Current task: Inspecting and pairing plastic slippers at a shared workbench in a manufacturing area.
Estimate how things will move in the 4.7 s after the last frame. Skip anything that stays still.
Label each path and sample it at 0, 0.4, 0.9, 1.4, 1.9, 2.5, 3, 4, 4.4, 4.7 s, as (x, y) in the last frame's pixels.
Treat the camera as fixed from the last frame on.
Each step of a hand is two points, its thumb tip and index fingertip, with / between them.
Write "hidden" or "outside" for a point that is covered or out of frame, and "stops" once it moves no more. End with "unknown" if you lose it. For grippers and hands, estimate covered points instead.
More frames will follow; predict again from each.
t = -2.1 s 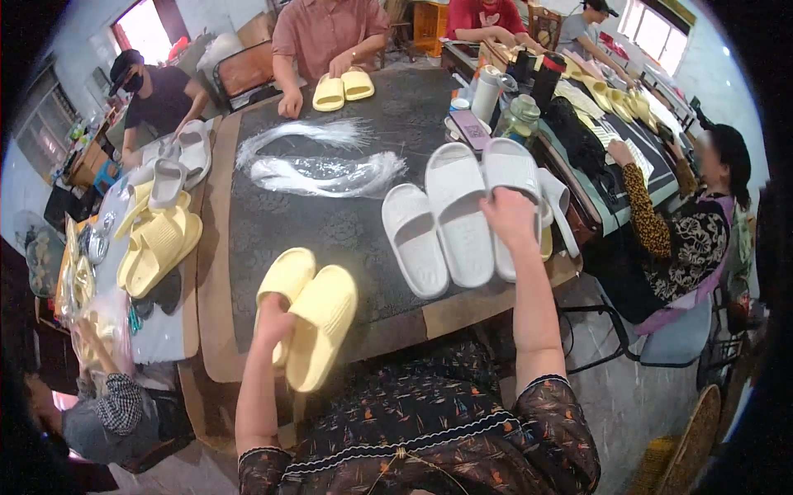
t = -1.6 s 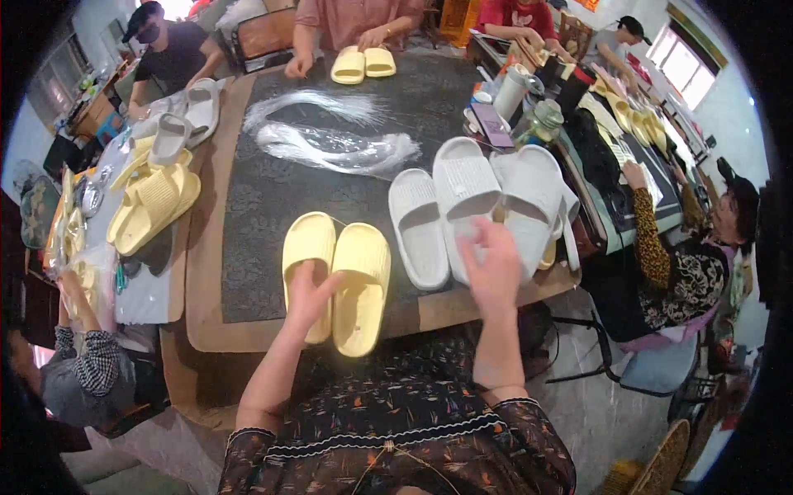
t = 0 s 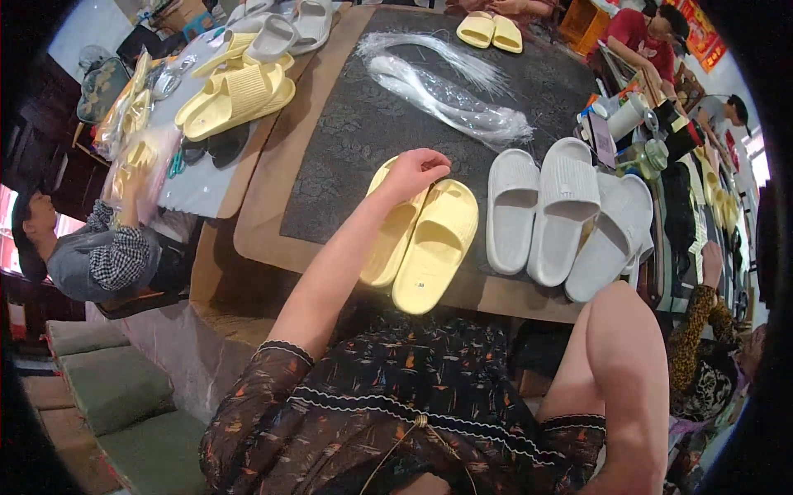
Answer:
left hand: (446, 171)/(447, 164) (440, 167)/(440, 161) (443, 169)/(445, 163) (445, 168)/(447, 162) (434, 163)/(434, 156) (431, 165)/(430, 160) (429, 159)/(428, 161) (435, 169)/(435, 168) (432, 160)/(432, 160) (433, 162)/(434, 160)
right hand: outside outside outside outside (439, 178)/(445, 172) (442, 167)/(442, 169) stops

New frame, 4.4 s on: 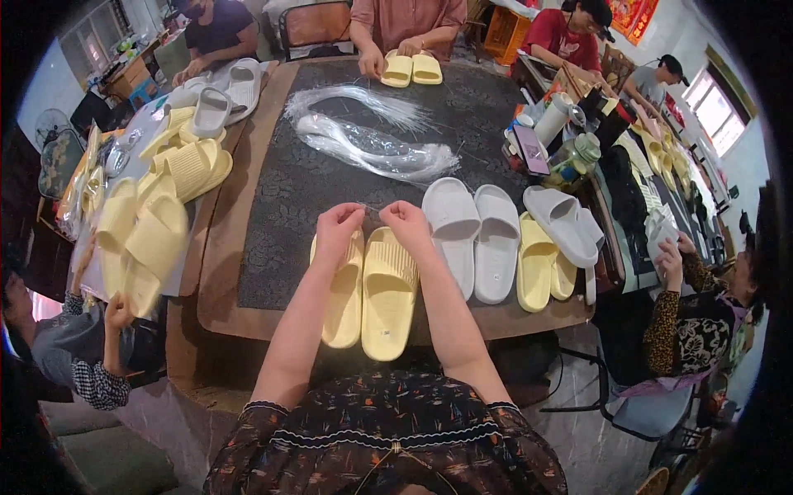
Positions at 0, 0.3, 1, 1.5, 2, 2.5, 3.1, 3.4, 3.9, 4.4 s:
pair of yellow slippers: (365, 288) (365, 288) (365, 288) (365, 288) (365, 288) (369, 289) (367, 286) (360, 290) (516, 234) (540, 240)
pair of yellow slippers: (141, 243) (141, 243) (141, 243) (141, 243) (141, 243) (141, 243) (141, 243) (224, 235) (312, 275) (326, 276)
thin clear plastic tie: (372, 210) (373, 215) (376, 216) (374, 218) (374, 212) (347, 199) hidden hidden hidden hidden
left hand: (366, 214)/(367, 213) (368, 215)/(369, 213) (369, 217)/(369, 216) (367, 217)/(367, 215) (365, 212)/(366, 211) (348, 199)/(350, 198) (189, 245)/(183, 216) (203, 240)/(205, 224) (304, 263)/(297, 261) (306, 275)/(292, 233)
right hand: (382, 213)/(384, 215) (381, 215)/(384, 217) (381, 219)/(383, 219) (380, 220)/(382, 220) (381, 221)/(386, 217) (359, 292)/(380, 289) (353, 282)/(375, 293) (354, 290)/(371, 299) (516, 232)/(528, 245) (442, 273)/(461, 251)

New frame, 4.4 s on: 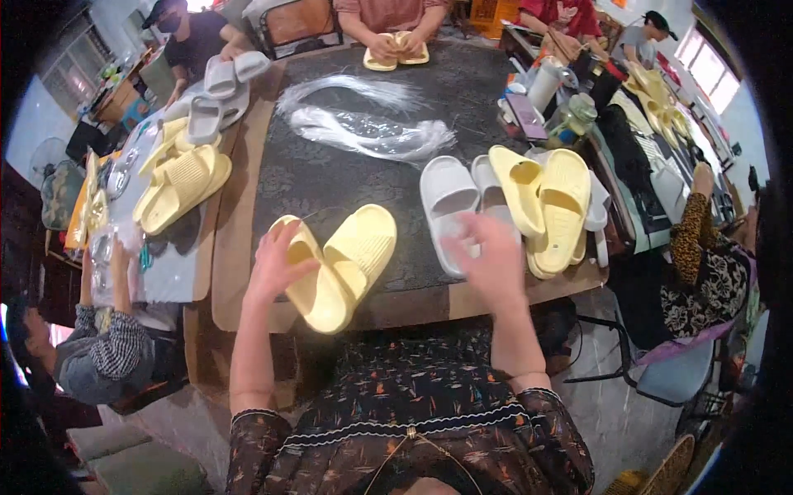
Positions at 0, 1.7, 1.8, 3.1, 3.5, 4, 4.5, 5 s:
pair of yellow slippers: (335, 262) (385, 276) stops
left hand: (315, 264)/(297, 224) (373, 206)/(370, 201) (380, 205)/(378, 204) (371, 204)/(372, 205) stops
right hand: (449, 246)/(466, 222) (400, 186)/(401, 187) (405, 188)/(405, 188) (387, 202)/(391, 202) (386, 200)/(390, 201) (390, 196)/(391, 198) (384, 205)/(388, 204) (386, 203)/(391, 203)

